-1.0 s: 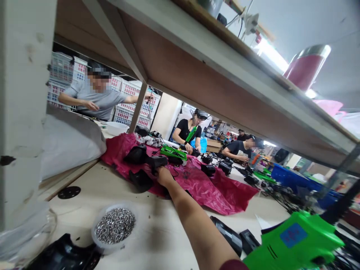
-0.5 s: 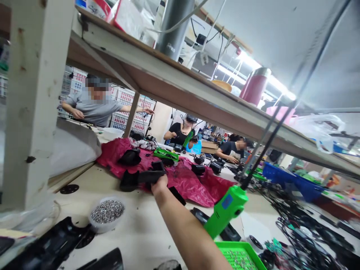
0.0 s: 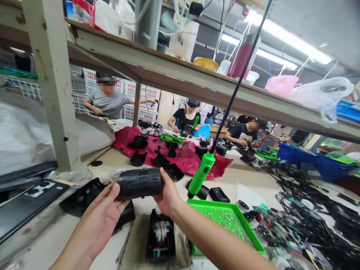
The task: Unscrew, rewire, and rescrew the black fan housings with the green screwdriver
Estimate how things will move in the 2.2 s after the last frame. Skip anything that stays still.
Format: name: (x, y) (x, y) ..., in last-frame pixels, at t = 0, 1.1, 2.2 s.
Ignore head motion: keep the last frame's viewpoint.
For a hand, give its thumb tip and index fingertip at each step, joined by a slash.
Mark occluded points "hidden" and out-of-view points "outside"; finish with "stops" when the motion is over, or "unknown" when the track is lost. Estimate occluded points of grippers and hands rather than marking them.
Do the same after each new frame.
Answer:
black curved housing cover: (139, 183) (188, 218) (182, 217)
left hand: (119, 182)/(123, 177) (154, 223)/(151, 214) unknown
right hand: (161, 166)/(151, 174) (191, 230)/(188, 219) (189, 230)/(181, 215)

